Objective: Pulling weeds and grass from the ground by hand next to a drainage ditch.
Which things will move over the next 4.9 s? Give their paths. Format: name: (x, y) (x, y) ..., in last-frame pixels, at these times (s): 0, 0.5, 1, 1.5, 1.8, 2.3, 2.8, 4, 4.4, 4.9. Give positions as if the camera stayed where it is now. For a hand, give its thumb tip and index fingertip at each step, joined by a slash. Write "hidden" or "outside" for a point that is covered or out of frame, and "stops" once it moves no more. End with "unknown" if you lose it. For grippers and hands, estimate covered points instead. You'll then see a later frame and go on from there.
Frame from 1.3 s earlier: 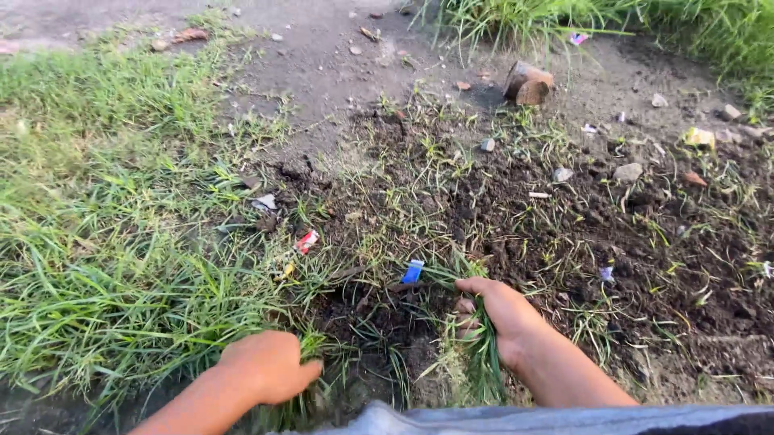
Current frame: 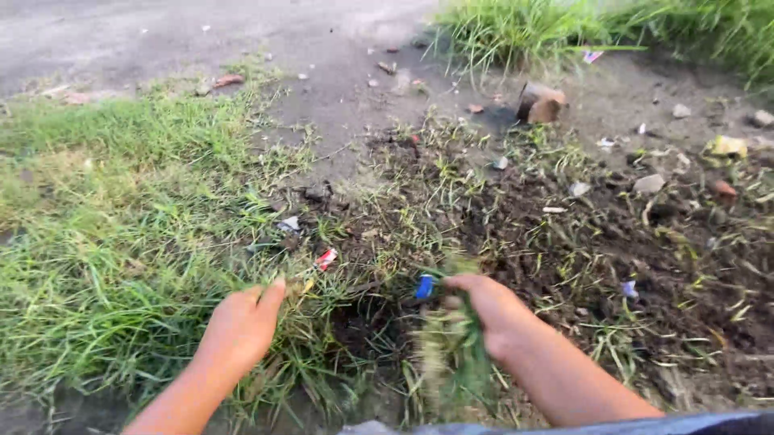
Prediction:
bunch of long green grass and weeds: (457, 338) (430, 309) (474, 328) (473, 334) (440, 338) (507, 195) (546, 264) (394, 308) (357, 269) (451, 278)
grass tuft with muddy roots: hidden hidden hidden hidden hidden hidden (208, 295) (223, 309) (325, 231) hidden
left hand: (282, 282)/(276, 310) (391, 282)/(402, 297) (325, 304)/(319, 281) (309, 298)/(296, 309) (347, 283)/(339, 288) (393, 309)/(389, 275) (233, 315)/(213, 315) (192, 304)/(193, 325) (335, 300)/(321, 268) (296, 394)/(286, 334)
right hand: (448, 277)/(444, 281) (407, 268)/(404, 267) (445, 291)/(444, 293) (446, 296)/(443, 297) (416, 287)/(413, 297) (485, 192)/(493, 184) (533, 236)/(534, 236) (367, 269)/(365, 266) (335, 227)/(335, 212) (415, 257)/(432, 243)

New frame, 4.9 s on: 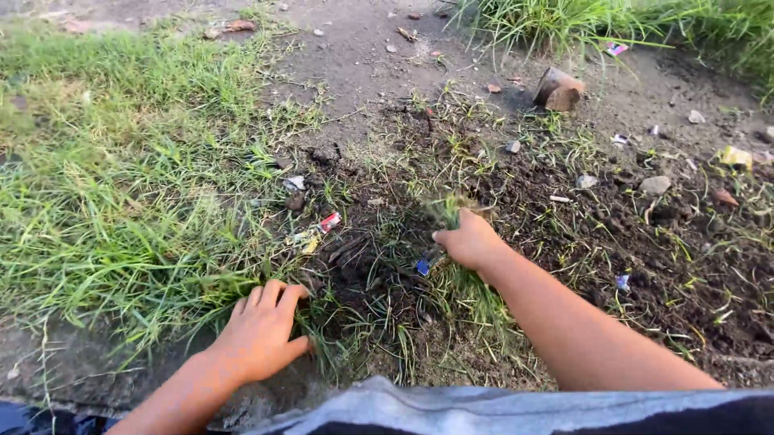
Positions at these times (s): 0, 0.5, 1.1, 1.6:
bunch of long green grass and weeds: (466, 263) (462, 275) (459, 288) (463, 283)
left hand: (303, 350)/(300, 292) (292, 339)/(299, 311) (300, 339)/(302, 298) (299, 330)/(305, 310)
right hand: (434, 238)/(450, 227) (437, 246)/(456, 227) (433, 260)/(462, 234) (437, 259)/(461, 236)

